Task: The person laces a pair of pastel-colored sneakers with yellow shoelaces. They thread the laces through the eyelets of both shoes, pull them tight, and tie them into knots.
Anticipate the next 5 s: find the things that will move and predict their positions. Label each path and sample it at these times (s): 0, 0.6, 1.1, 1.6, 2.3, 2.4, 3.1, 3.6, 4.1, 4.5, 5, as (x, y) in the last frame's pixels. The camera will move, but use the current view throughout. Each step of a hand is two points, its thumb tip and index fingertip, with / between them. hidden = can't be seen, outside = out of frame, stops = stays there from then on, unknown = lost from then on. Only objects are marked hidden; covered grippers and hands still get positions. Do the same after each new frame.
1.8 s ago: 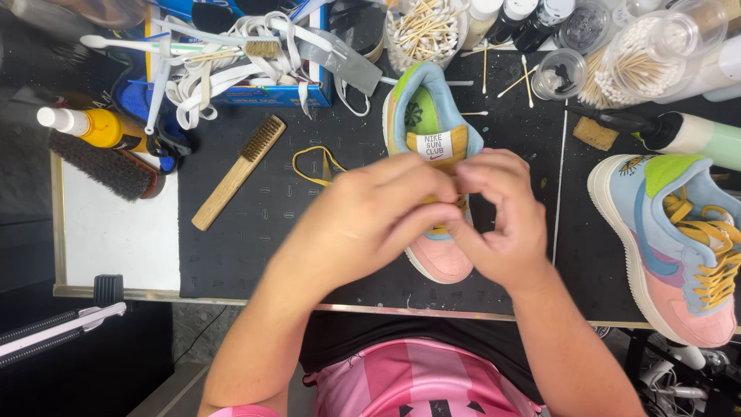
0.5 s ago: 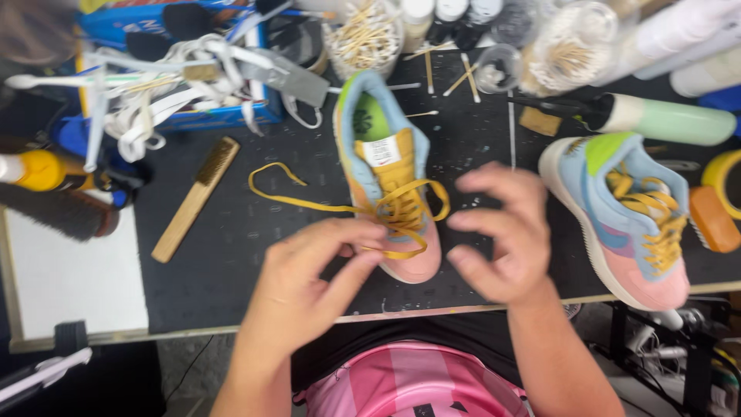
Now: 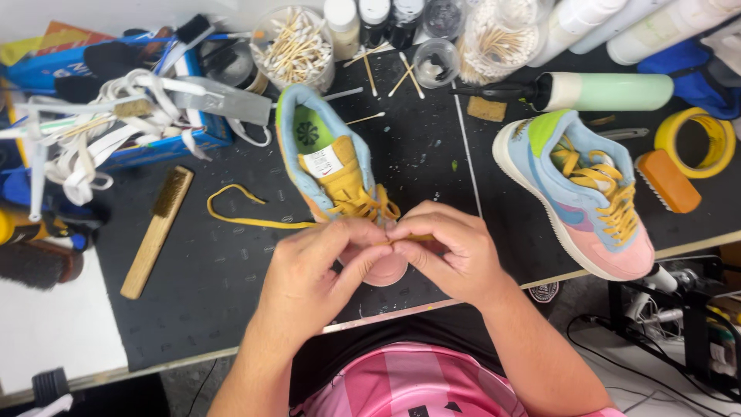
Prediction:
pastel sneaker: (339, 183) (347, 185) (346, 184) (349, 183) (346, 184) (346, 183) (340, 185) (347, 185) (349, 184) (347, 185) (354, 181)
yellow shoelace: (359, 211) (356, 215) (359, 216) (353, 218) (358, 211) (359, 210) (336, 213) (350, 216) (352, 216) (355, 216) (349, 210)
left hand: (384, 252)/(375, 233) (344, 177)/(341, 137) (351, 169)/(332, 141) (355, 166)/(332, 145) (343, 164)/(319, 141) (336, 184)/(307, 175) (242, 259)/(243, 249) (321, 227)/(311, 218) (337, 218)/(327, 215) (329, 219)/(331, 209) (151, 213)/(154, 204)
right hand: (399, 246)/(395, 232) (376, 198)/(374, 191) (372, 197)/(371, 189) (358, 204)/(345, 190) (297, 391)/(290, 380) outside (364, 205)/(355, 183) (372, 198)/(375, 184) (372, 197)/(377, 187) (371, 193)/(376, 183) (379, 186)/(383, 176)

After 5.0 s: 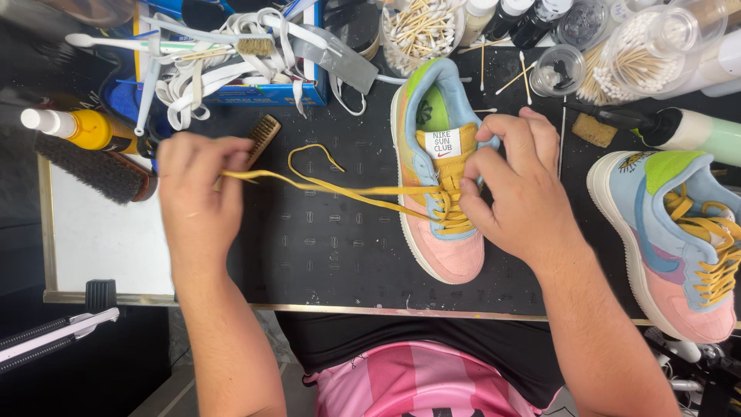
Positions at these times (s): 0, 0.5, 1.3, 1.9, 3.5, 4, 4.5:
yellow shoelace: (428, 198) (413, 202) (428, 212) (428, 208) (455, 205) stops
left hand: (239, 154)/(243, 147) (236, 193)/(296, 184) (422, 218)/(418, 195) (424, 191)/(411, 175) (408, 208)/(445, 171) (431, 164)/(441, 156) (470, 142)/(460, 136)
right hand: (466, 182)/(475, 172) (443, 201)/(446, 193) (443, 198)/(442, 180) (443, 196)/(442, 181) (634, 146)/(621, 155) (679, 193)/(696, 176) (471, 204)/(482, 196)

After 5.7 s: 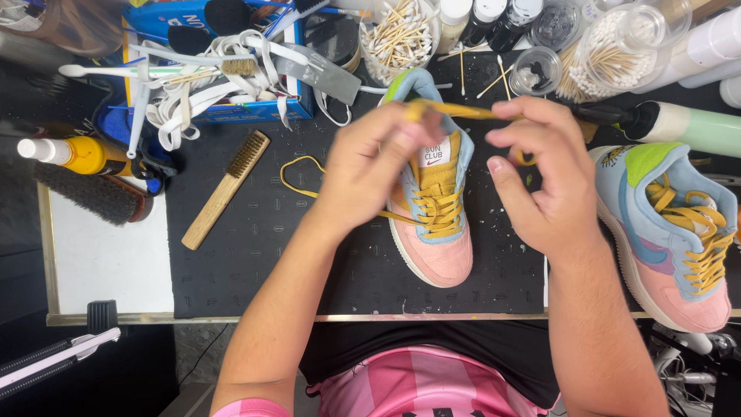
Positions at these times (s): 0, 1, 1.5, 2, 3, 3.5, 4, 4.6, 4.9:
left hand: (410, 132)/(423, 134) (444, 190)/(441, 183) (441, 190)/(434, 187) (441, 192)/(435, 187) (442, 177)/(439, 170) (405, 170)/(408, 151) (393, 165)/(397, 151) (408, 136)/(401, 127) (296, 152)/(293, 146)
right hand: (489, 158)/(492, 139) (474, 176)/(458, 167) (465, 178)/(460, 169) (464, 179)/(457, 169) (460, 184)/(459, 168) (461, 170)/(454, 152) (452, 147)/(446, 134) (448, 152)/(448, 131) (439, 206)/(437, 181)

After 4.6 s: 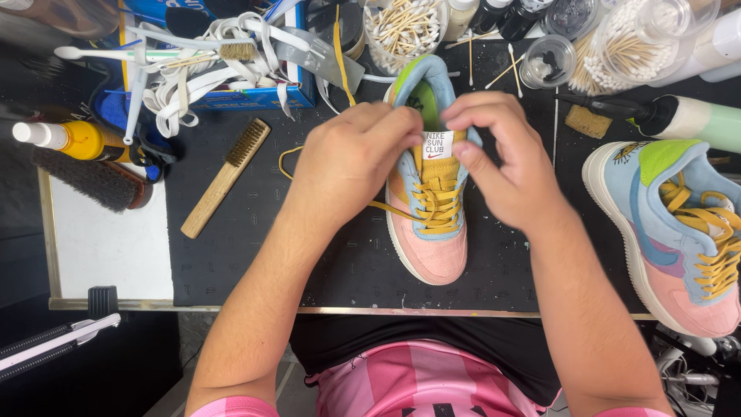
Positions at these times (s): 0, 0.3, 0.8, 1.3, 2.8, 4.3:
left hand: (413, 134)/(407, 124) (300, 148)/(297, 142) (323, 158)/(319, 153) (419, 211)/(411, 205) (408, 206)/(427, 185) (430, 189)/(470, 112)
right hand: (455, 151)/(455, 129) (444, 206)/(442, 180) (464, 185)/(473, 157) (450, 191)/(445, 136) (452, 193)/(438, 150) (451, 195)/(454, 181)

